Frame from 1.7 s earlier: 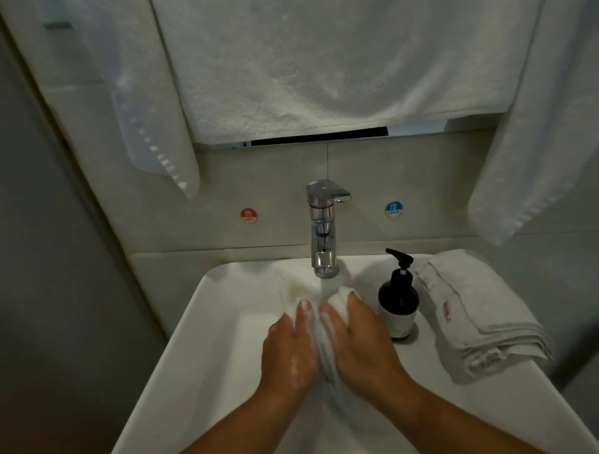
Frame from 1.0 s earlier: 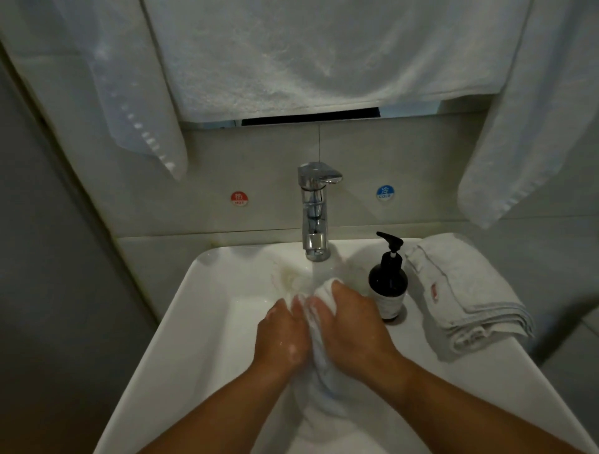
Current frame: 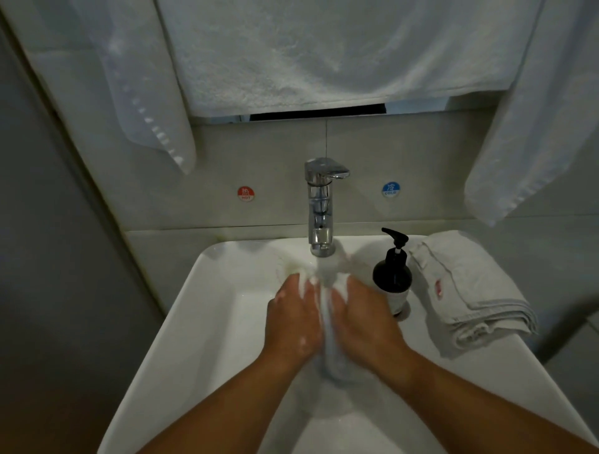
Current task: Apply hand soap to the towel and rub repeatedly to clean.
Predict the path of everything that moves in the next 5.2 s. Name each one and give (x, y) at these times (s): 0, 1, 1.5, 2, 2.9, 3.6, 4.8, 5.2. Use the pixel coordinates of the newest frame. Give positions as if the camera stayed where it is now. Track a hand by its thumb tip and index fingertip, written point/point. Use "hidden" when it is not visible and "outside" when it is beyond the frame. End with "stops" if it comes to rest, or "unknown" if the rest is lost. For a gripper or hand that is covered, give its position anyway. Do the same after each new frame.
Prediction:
small wet white towel: (328, 332) (339, 343) (325, 336) (327, 344) (330, 334) (321, 351) (332, 338) (332, 325)
left hand: (309, 274)/(316, 291) (324, 281)/(328, 307) (305, 277)/(310, 293) (310, 293)/(309, 311) (290, 274)/(279, 283) (299, 281)/(302, 290) (327, 297)/(319, 307) (296, 269)/(307, 288)
right hand: (330, 282)/(334, 293) (341, 271)/(345, 288) (324, 286)/(324, 300) (323, 274)/(327, 290) (358, 259)/(356, 275) (315, 286)/(316, 302) (334, 291)/(328, 291) (344, 267)/(344, 273)

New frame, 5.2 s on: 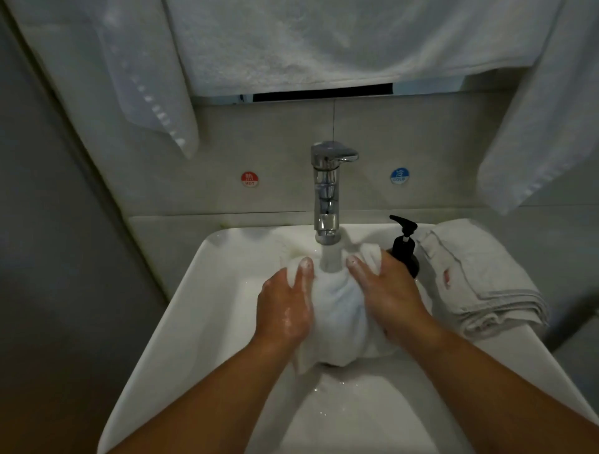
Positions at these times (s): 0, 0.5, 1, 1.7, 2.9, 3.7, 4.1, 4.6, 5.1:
small wet white towel: (337, 314) (340, 336) (327, 338) (322, 343) (331, 332) (339, 324) (340, 323) (328, 335) (332, 329)
left hand: (301, 256)/(311, 275) (324, 264)/(331, 283) (310, 268)/(326, 289) (305, 268)/(317, 298) (316, 274)/(328, 303) (323, 264)/(336, 294) (324, 265)/(341, 280) (312, 262)/(325, 290) (316, 271)/(329, 299)
right hand: (350, 255)/(349, 261) (338, 265)/(334, 283) (316, 268)/(321, 285) (314, 276)/(320, 296) (334, 259)/(336, 281) (349, 258)/(348, 280) (351, 257)/(350, 278) (325, 275)/(327, 294) (330, 260)/(336, 286)

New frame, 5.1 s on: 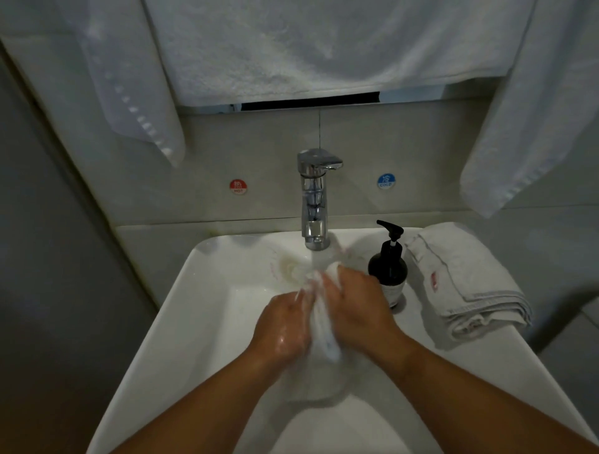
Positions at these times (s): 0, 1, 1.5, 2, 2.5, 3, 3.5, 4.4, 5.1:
small wet white towel: (322, 335) (317, 312) (326, 313) (316, 315) (339, 316) (329, 331) (322, 325) (326, 313) (316, 319)
left hand: (305, 278)/(319, 305) (302, 281)/(303, 280) (309, 273)/(315, 282) (298, 278)/(306, 286) (328, 279)/(333, 290) (311, 275)/(311, 287) (308, 294)/(300, 305) (293, 270)/(287, 286) (297, 269)/(310, 285)
right hand: (319, 266)/(326, 292) (329, 282)/(327, 291) (332, 262)/(335, 270) (310, 274)/(318, 285) (340, 260)/(339, 276) (325, 283)/(325, 294) (318, 272)/(324, 285) (336, 259)/(345, 278) (311, 274)/(320, 290)

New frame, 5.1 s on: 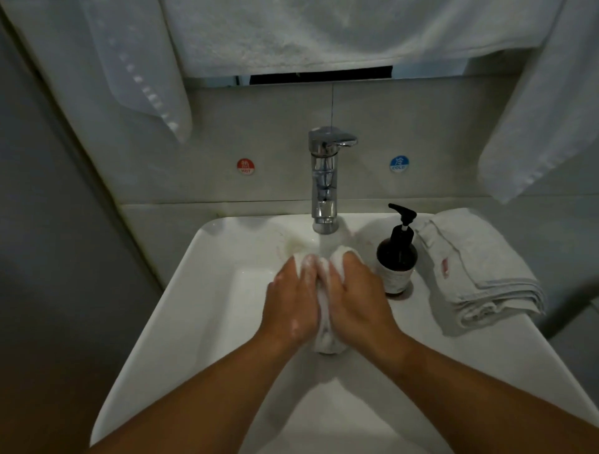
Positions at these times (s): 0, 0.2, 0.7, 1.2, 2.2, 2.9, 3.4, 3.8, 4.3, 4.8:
small wet white towel: (324, 301) (333, 303) (331, 309) (327, 309) (339, 307) (327, 313) (326, 315) (339, 316) (315, 319) (343, 319)
left hand: (306, 252)/(318, 268) (319, 252)/(328, 262) (314, 252)/(324, 269) (309, 259)/(317, 276) (336, 257)/(333, 268) (311, 276)/(315, 290) (310, 242)/(313, 263) (318, 255)/(321, 265) (303, 249)/(305, 269) (329, 261)/(330, 279)
right hand: (319, 256)/(328, 273) (333, 249)/(333, 268) (329, 264)/(331, 285) (322, 259)/(327, 283) (336, 261)/(331, 275) (338, 262)/(340, 269) (329, 246)/(327, 265) (341, 245)/(337, 267) (315, 268)/(315, 277) (343, 246)/(343, 264)

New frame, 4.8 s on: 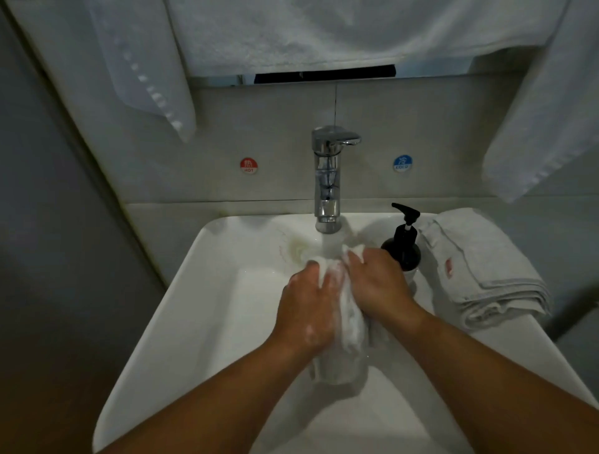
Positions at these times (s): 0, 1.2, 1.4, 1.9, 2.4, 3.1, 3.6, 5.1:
small wet white towel: (345, 318) (331, 321) (336, 318) (344, 322) (323, 325) (332, 325) (319, 323) (337, 310)
left hand: (332, 261)/(333, 279) (314, 241)/(317, 269) (318, 261)/(321, 283) (326, 252)/(325, 277) (306, 253)/(311, 272) (318, 253)/(320, 269) (307, 262)/(313, 271) (316, 265)/(318, 262)
right hand: (346, 246)/(346, 264) (330, 260)/(332, 281) (335, 254)/(332, 274) (342, 259)/(339, 284) (322, 273)/(321, 284) (330, 268)/(330, 283) (319, 270)/(319, 277) (343, 249)/(339, 264)

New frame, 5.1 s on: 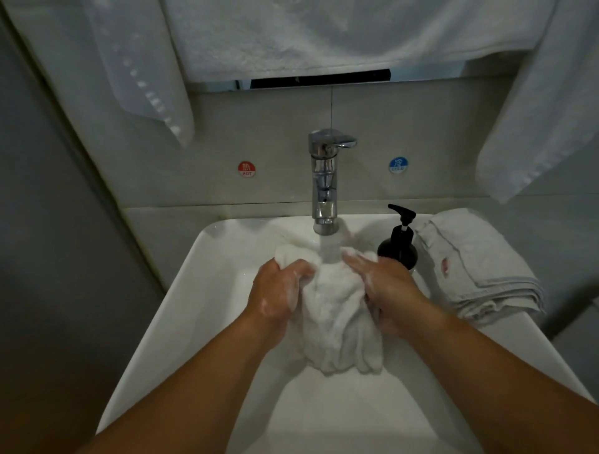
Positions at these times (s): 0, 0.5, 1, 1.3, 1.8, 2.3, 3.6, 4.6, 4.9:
small wet white towel: (335, 311) (338, 312) (322, 327) (334, 314) (320, 326) (336, 311) (330, 312) (333, 314) (325, 321)
left hand: (314, 266)/(317, 264) (327, 254)/(329, 264) (310, 260)/(317, 270) (314, 247)/(320, 261) (304, 259)/(314, 269) (323, 259)/(327, 271) (303, 251)/(307, 258) (326, 266)/(323, 271) (311, 268)/(321, 284)
right hand: (341, 251)/(337, 265) (344, 254)/(340, 267) (323, 281)/(322, 283) (337, 266)/(337, 277) (320, 267)/(322, 278) (344, 242)/(343, 254) (333, 268)/(334, 276) (330, 278)/(331, 278) (331, 285)/(328, 280)

